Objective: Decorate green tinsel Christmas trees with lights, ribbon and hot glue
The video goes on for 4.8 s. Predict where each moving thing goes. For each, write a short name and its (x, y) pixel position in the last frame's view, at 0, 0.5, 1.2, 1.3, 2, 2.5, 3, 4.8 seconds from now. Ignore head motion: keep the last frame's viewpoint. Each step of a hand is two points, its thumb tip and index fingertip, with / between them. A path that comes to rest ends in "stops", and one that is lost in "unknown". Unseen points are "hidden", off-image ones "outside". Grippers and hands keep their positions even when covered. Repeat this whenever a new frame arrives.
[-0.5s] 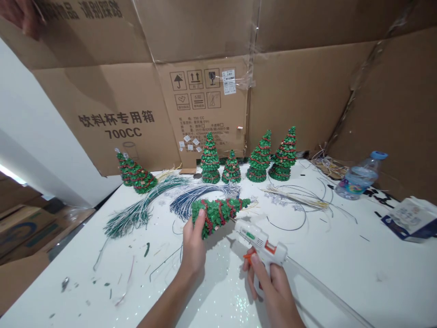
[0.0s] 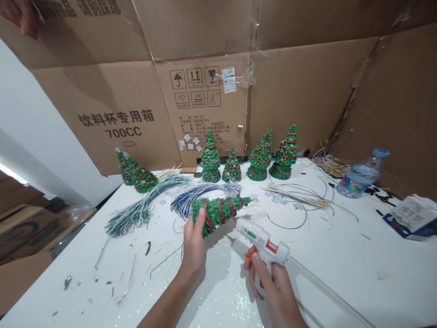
green tinsel tree with red ribbon and star: (217, 211) (217, 211) (218, 211) (218, 211) (219, 212) (220, 212) (220, 212) (198, 185)
white hot glue gun: (265, 246) (265, 247) (265, 247) (265, 247) (266, 246) (266, 245) (267, 246) (252, 242)
left hand: (202, 207)/(209, 210) (202, 208)/(210, 210) (202, 208)/(210, 208) (203, 208)/(210, 208) (205, 207)/(213, 208) (207, 207)/(214, 207) (207, 207)/(216, 208) (177, 176)/(184, 181)
right hand: (255, 248)/(245, 263) (255, 248)/(245, 257) (255, 248)/(245, 259) (255, 248)/(244, 259) (255, 246)/(252, 277) (257, 246)/(250, 269) (257, 246)/(253, 273) (261, 255)/(249, 255)

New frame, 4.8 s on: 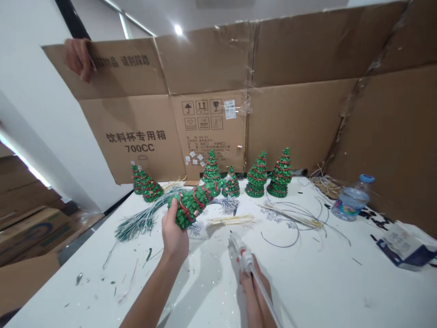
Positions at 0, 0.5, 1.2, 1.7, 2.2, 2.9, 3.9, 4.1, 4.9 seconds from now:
green tinsel tree with red ribbon and star: (196, 200) (191, 183) (182, 149) (212, 149) (225, 152) (245, 150) (258, 149) (259, 149) (261, 146)
white hot glue gun: (244, 256) (226, 260) (225, 251) stops
right hand: (243, 265)/(237, 266) (231, 280)/(232, 269) (237, 172)/(234, 173) (239, 150)/(231, 148) (245, 151)/(238, 149) (266, 150)/(276, 149) (279, 150)/(278, 135) (281, 149)/(279, 130) (283, 149)/(292, 148)

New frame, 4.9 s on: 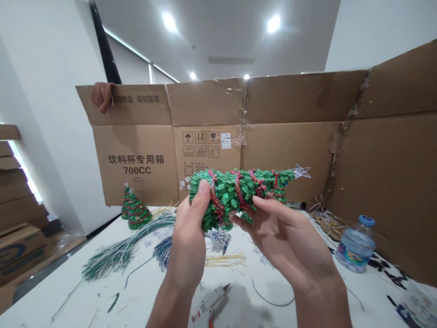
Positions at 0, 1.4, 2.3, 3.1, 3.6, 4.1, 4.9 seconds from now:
left hand: (209, 179)/(220, 176) (209, 179)/(223, 180) (210, 178)/(226, 181) (213, 181)/(221, 178) (217, 183)/(222, 180) unknown
right hand: (253, 197)/(264, 195) (252, 204)/(254, 171) (251, 207)/(251, 177) (254, 203)/(247, 172) (256, 206)/(252, 176) (263, 204)/(255, 172) (259, 207)/(248, 172)

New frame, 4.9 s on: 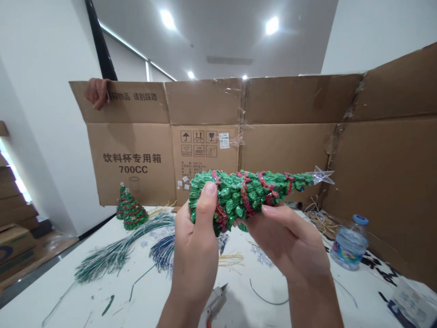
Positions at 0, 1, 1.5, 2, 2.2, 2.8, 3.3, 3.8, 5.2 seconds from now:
left hand: (213, 180)/(213, 182) (213, 180)/(213, 184) (213, 179)/(220, 195) (220, 177)/(224, 214) (218, 182)/(218, 220) (214, 183)/(213, 225) (212, 185)/(209, 223) (209, 180)/(214, 219) (217, 183)/(234, 207)
right hand: (260, 206)/(250, 171) (257, 204)/(254, 167) (259, 198)/(247, 162) (259, 193)/(243, 165) (257, 197)/(243, 165) (260, 206)/(249, 170) (259, 203)/(244, 166) (257, 198)/(245, 165) (265, 200)/(261, 174)

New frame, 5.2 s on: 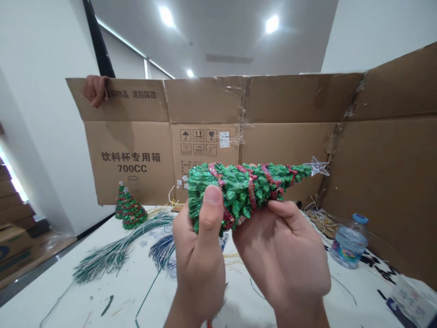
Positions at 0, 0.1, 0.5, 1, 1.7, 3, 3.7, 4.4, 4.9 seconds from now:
left hand: (220, 181)/(237, 207) (220, 182)/(237, 209) (225, 183)/(237, 207) (223, 189)/(237, 200) (229, 196)/(236, 210) (230, 184)/(232, 196) (235, 184)/(236, 202) (235, 185)/(231, 207) (236, 186)/(229, 205)
right hand: (268, 199)/(264, 172) (267, 200)/(262, 173) (266, 199)/(257, 171) (266, 200)/(253, 173) (270, 201)/(262, 175) (267, 196)/(257, 169) (268, 194)/(262, 172) (269, 200)/(265, 179) (268, 199)/(265, 178)

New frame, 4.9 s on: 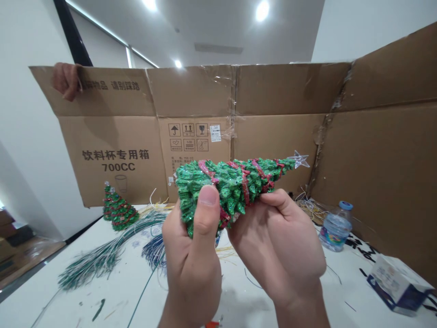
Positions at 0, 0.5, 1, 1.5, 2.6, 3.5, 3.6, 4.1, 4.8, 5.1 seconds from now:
left hand: (222, 183)/(217, 203) (220, 183)/(216, 201) (223, 175)/(227, 202) (222, 178)/(215, 190) (220, 180)/(219, 207) (222, 177)/(217, 199) (221, 178)/(216, 198) (220, 182)/(212, 193) (216, 185)/(211, 198) (216, 184)/(210, 197)

